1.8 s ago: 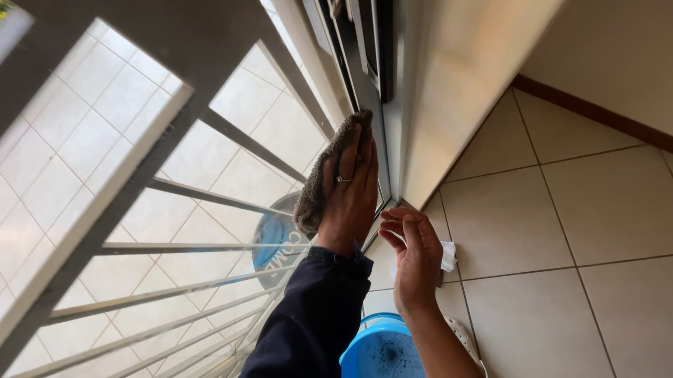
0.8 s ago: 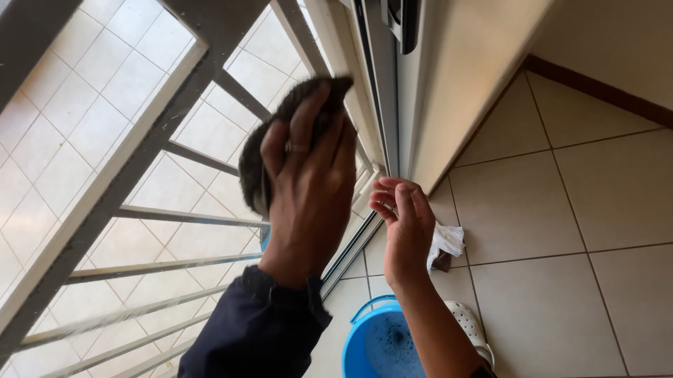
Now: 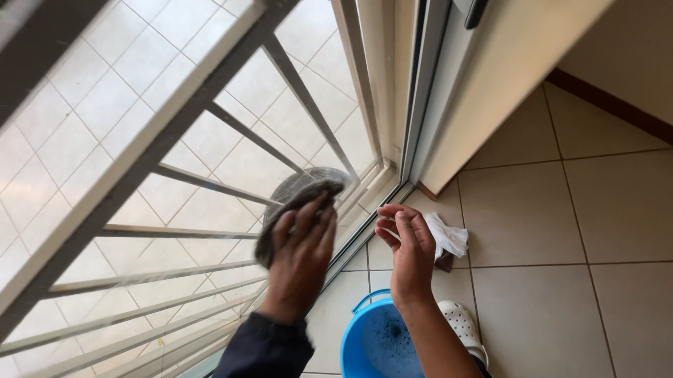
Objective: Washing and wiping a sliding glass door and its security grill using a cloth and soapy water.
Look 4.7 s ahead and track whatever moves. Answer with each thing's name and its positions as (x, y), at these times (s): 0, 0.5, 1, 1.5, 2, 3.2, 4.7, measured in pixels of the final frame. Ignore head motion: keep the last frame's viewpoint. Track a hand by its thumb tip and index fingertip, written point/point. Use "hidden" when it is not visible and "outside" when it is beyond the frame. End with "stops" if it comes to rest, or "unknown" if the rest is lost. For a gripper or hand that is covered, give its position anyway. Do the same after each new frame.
grey-brown cleaning cloth: (294, 217) (330, 190) (206, 239) (262, 239) (96, 254) (88, 342) outside
left hand: (326, 235)/(332, 211) (357, 198)/(363, 175) (250, 247)/(253, 221) (287, 251)/(291, 233) (151, 262)/(141, 231) (134, 338)/(84, 337) outside
right hand: (403, 213)/(389, 210) (391, 213)/(378, 207) (341, 219)/(328, 216) (332, 236)/(322, 232) (272, 240)/(261, 234) (198, 305)/(191, 305) (116, 377)/outside

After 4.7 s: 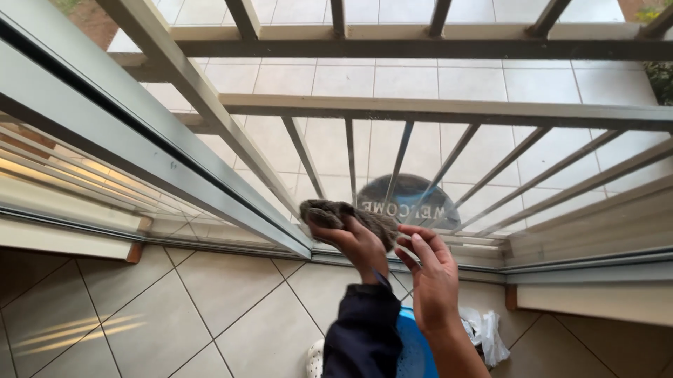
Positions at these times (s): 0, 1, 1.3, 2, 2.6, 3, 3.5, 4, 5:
grey-brown cleaning cloth: (347, 220) (282, 212) (265, 194) (306, 218) (390, 211) (331, 234) (410, 231) (368, 224) (556, 237)
left hand: (344, 215)/(309, 212) (294, 216)/(257, 204) (285, 202)/(240, 188) (301, 211)/(274, 210) (384, 229)/(406, 211) (336, 230)/(300, 228) (427, 248)/(421, 223) (377, 222)/(328, 218) (572, 269)/(597, 254)
right hand: (421, 237)/(410, 231) (345, 241)/(335, 236) (361, 239)/(353, 235) (383, 241)/(373, 238) (446, 247)/(434, 240) (438, 252)/(428, 245) (483, 261)/(469, 250) (483, 267)/(472, 258) (545, 304)/(532, 290)

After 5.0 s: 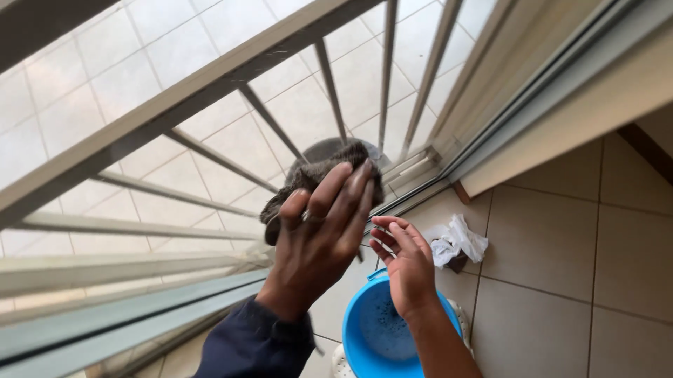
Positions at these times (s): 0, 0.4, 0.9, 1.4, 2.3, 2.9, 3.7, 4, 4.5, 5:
grey-brown cleaning cloth: (321, 189) (342, 169) (435, 137) (391, 189) (432, 164) (468, 147) (529, 100) (510, 116) (485, 135) (456, 158)
left hand: (351, 209)/(363, 179) (369, 201)/(394, 159) (444, 163)/(475, 133) (401, 216)/(403, 196) (445, 192)/(446, 175) (479, 172)/(479, 156) (536, 127)/(555, 101) (518, 138)/(532, 114) (492, 153)/(503, 133) (467, 179)/(465, 164)
right hand: (397, 225)/(383, 218) (425, 234)/(414, 226) (447, 219)/(437, 212) (489, 225)/(477, 217) (526, 196)/(514, 189) (560, 183)/(547, 176) (547, 160)/(538, 154) (539, 158)/(530, 151) (524, 169)/(516, 164) (522, 178)/(514, 174)

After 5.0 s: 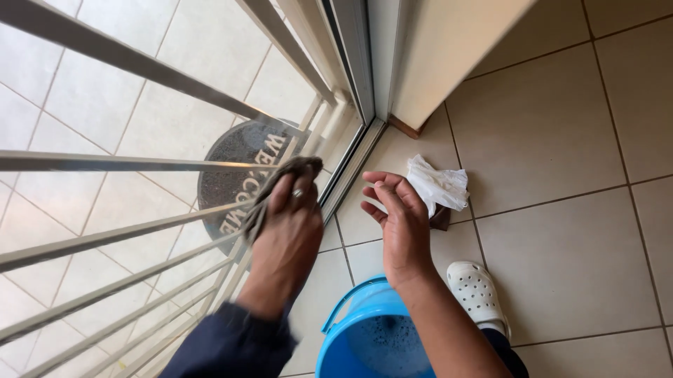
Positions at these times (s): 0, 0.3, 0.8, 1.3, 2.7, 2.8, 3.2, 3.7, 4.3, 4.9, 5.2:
grey-brown cleaning cloth: (280, 193) (300, 105) (272, 213) (312, 112) (332, 122) (334, 124) (335, 130) (336, 152) (342, 141) (303, 185) (332, 140)
left hand: (307, 217)/(301, 190) (339, 142)/(347, 103) (301, 238)/(303, 205) (348, 137)/(351, 95) (357, 143)/(359, 114) (356, 143)/(358, 115) (354, 148)/(354, 125) (360, 169)/(352, 160) (365, 167)/(358, 151) (328, 208)/(320, 197) (355, 162)/(347, 143)
right hand: (381, 184)/(371, 178) (379, 182)/(368, 175) (382, 190)/(370, 184) (386, 168)/(376, 161) (393, 171)/(382, 165) (394, 170)/(384, 164) (390, 165)/(380, 159) (387, 171)/(378, 165) (383, 180)/(376, 170) (381, 186)/(372, 178) (383, 186)/(373, 178)

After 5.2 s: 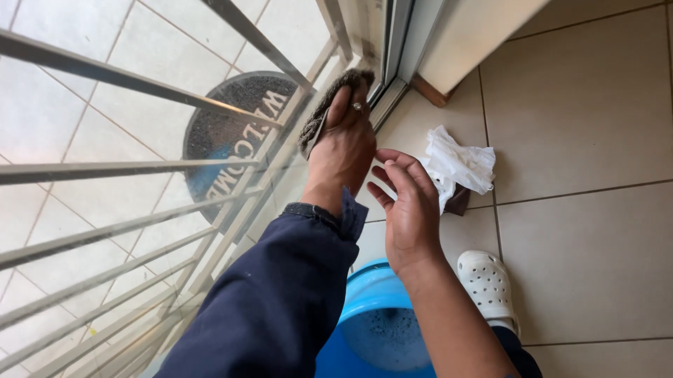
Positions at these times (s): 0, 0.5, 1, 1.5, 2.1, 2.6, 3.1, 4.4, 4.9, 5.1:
grey-brown cleaning cloth: (334, 108) (274, 166) (296, 138) (202, 205) (153, 267) (131, 216) outside outside outside outside
left hand: (359, 136)/(352, 114) (309, 195)/(301, 165) (324, 171)/(318, 148) (247, 247)/(247, 205) (185, 292)/(184, 250) (172, 250)/(170, 204) outside outside outside outside
right hand: (392, 164)/(381, 154) (356, 179)/(345, 168) (343, 202)/(334, 188) (305, 228)/(300, 212) (242, 272)/(240, 255) (206, 267)/(203, 245) (109, 320)/(111, 300) outside outside outside

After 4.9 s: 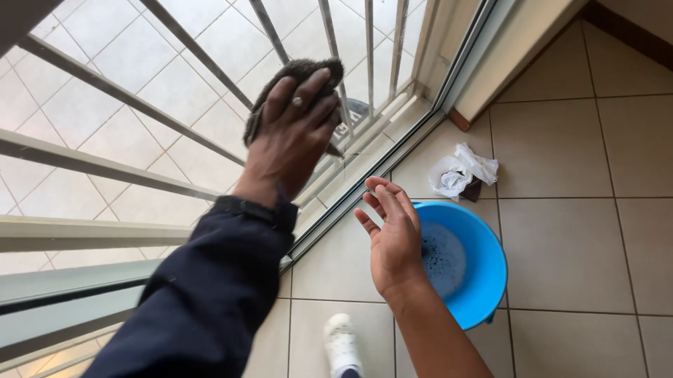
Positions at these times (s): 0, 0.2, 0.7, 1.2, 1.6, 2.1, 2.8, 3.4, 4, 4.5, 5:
grey-brown cleaning cloth: (293, 100) (315, 120) (262, 128) (277, 181) (320, 117) (300, 198) (331, 178) (376, 141) (365, 150) (345, 183) (385, 137)
left hand: (323, 130)/(337, 108) (340, 144)/(345, 129) (315, 180)/(312, 132) (295, 206)/(294, 198) (344, 146)/(355, 124) (319, 219)/(314, 213) (349, 201)/(345, 195) (391, 164)/(386, 156) (381, 177)/(372, 176) (358, 204)/(353, 199) (400, 160)/(394, 155)
right hand: (383, 189)/(374, 181) (387, 195)/(378, 186) (349, 199)/(343, 189) (348, 212)/(343, 201) (359, 208)/(354, 198) (371, 221)/(365, 212) (387, 205)/(383, 196) (413, 194)/(410, 186) (413, 194)/(410, 186) (416, 201)/(412, 194) (421, 199)/(418, 191)

